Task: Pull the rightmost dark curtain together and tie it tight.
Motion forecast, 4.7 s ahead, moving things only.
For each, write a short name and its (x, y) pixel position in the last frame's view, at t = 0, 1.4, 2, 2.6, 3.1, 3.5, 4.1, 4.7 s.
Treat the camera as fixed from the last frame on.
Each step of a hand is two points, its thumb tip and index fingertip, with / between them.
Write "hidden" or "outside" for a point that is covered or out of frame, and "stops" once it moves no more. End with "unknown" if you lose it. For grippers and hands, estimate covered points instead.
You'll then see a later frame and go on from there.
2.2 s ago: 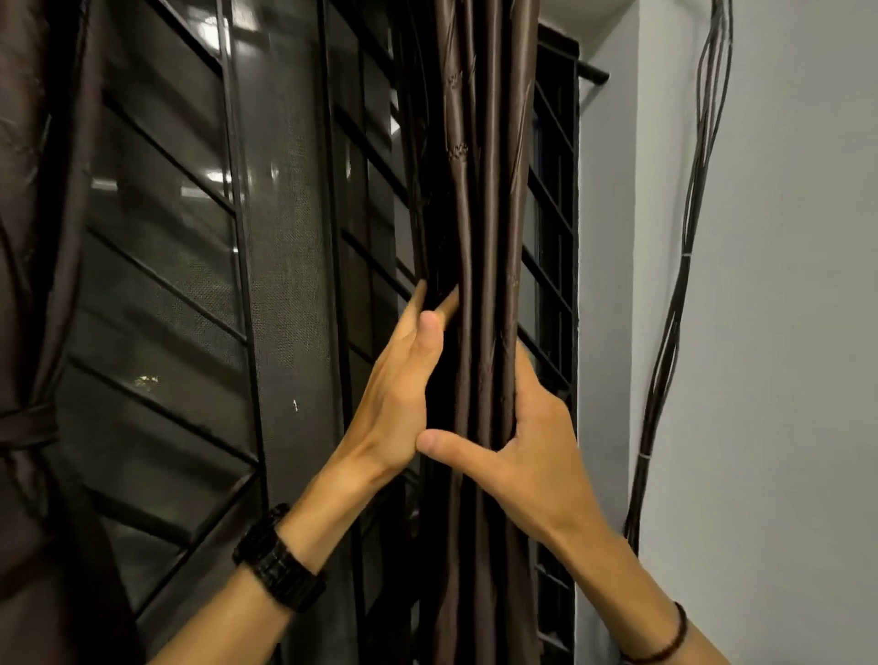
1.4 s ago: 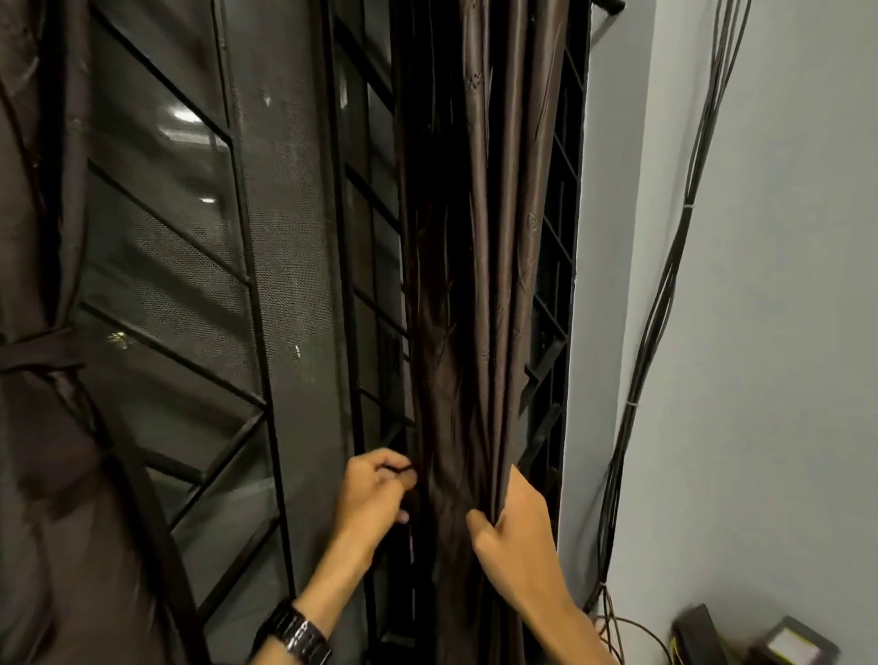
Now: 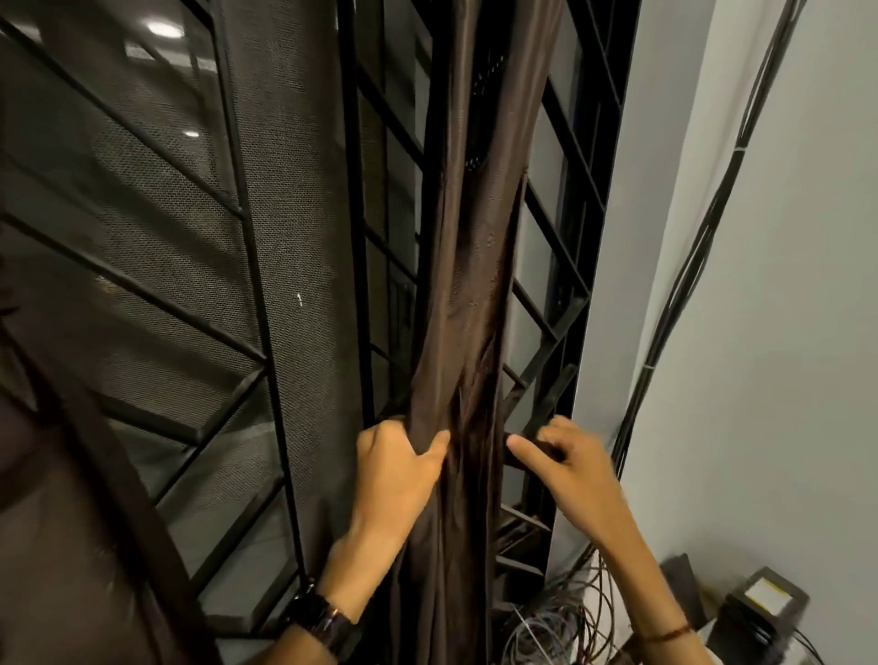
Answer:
dark brown curtain: (464, 315) (520, 315) (536, 314) (540, 331) (560, 335) (513, 345) (493, 372) (493, 372)
dark fabric curtain tie: (519, 451) (500, 451) (515, 464) (530, 478) (552, 479) (508, 447) (481, 436) (481, 436)
left hand: (444, 426)/(428, 443) (528, 472)/(525, 482) (496, 452)/(504, 462) (508, 428)/(495, 479) (545, 453)/(548, 457) (461, 423)/(465, 432) (479, 441)/(446, 378) (390, 563)/(363, 506)
right hand: (509, 433)/(553, 471) (516, 455)/(510, 445) (516, 486)/(504, 469) (530, 467)/(558, 495) (559, 464)/(571, 485) (563, 474)/(577, 483) (487, 494)/(511, 431) (403, 607)/(403, 536)

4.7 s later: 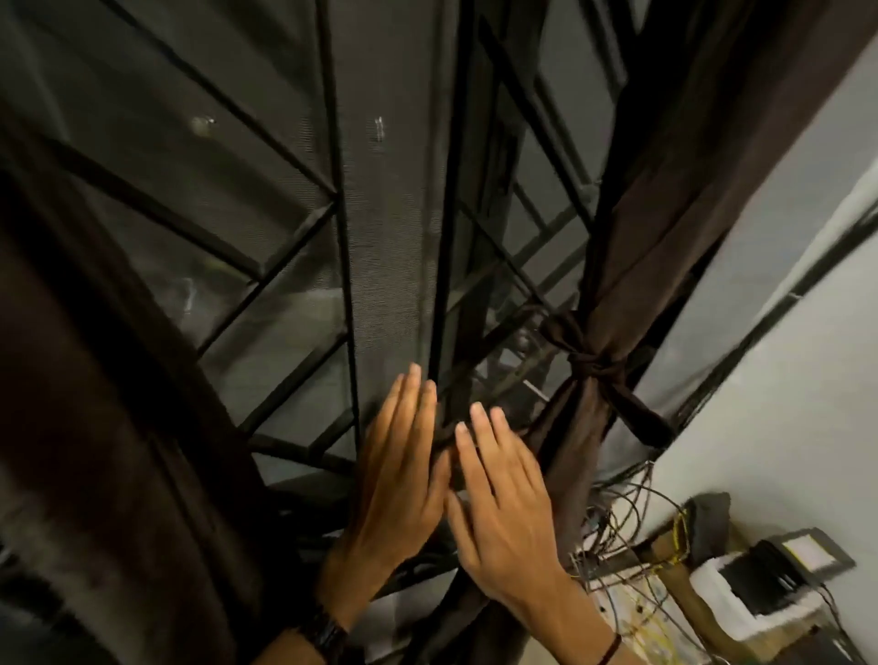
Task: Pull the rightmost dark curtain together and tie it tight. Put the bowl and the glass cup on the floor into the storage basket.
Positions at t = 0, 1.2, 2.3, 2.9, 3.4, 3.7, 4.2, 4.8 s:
pale lilac bowl: hidden hidden hidden (275, 641) (275, 636) (275, 640) outside outside
left hand: (446, 440)/(426, 379) outside outside outside outside outside outside outside
right hand: (452, 482)/(464, 418) outside outside/(246, 657) outside/(300, 657) (287, 663)/(288, 655) (289, 659)/(289, 653) outside outside

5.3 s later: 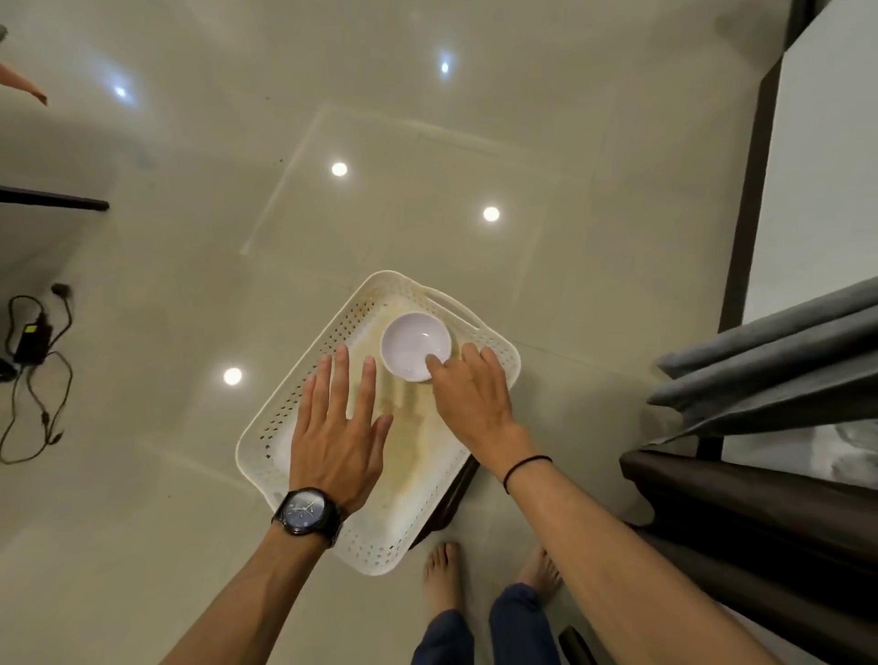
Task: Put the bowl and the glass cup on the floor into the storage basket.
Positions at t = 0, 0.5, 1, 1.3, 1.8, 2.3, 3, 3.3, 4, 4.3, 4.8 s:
clear glass cup: (869, 474) (869, 474) (869, 474) (869, 474) (860, 472) (792, 425) (351, 399) (380, 404) (360, 413) (360, 413) hidden
left hand: (382, 410)/(362, 361) (762, 422)/(798, 359) (874, 470)/outside (838, 468)/outside (830, 469)/outside (782, 445)/(782, 353) (321, 474)/(263, 378) (329, 459)/(279, 383) (619, 373)/(597, 291) (813, 481)/(835, 413) (833, 467)/(871, 428)
right hand: (456, 387)/(442, 379) (808, 419)/(799, 423) outside (874, 490)/outside (863, 496)/(851, 502) (791, 459)/(791, 454) (355, 438)/(359, 445) (386, 448)/(388, 449) (661, 367)/(720, 319) outside (860, 441)/outside

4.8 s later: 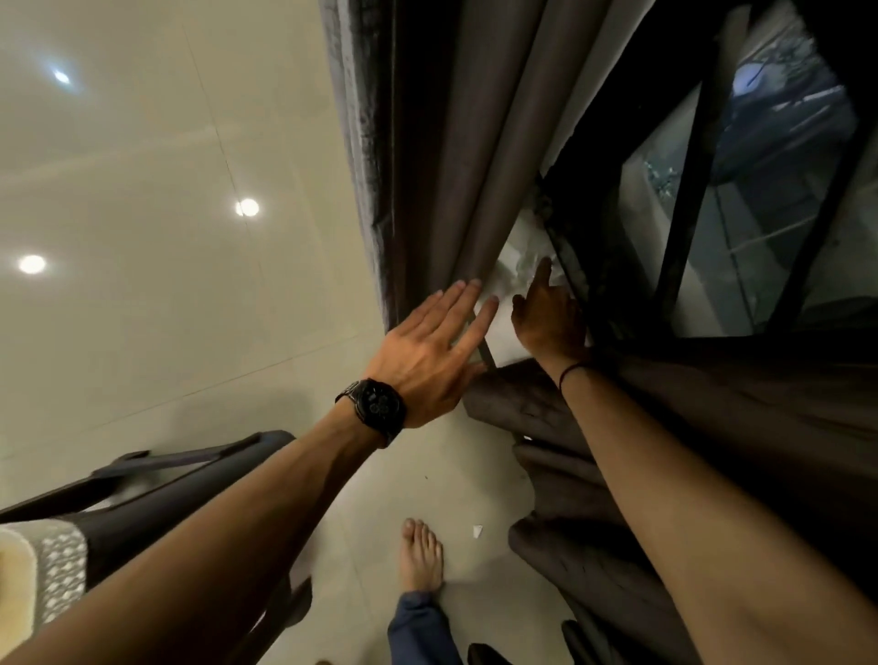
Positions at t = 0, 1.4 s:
clear glass cup: (535, 267) outside
left hand: (481, 361)/(486, 299) outside
right hand: (518, 294)/(549, 257) outside

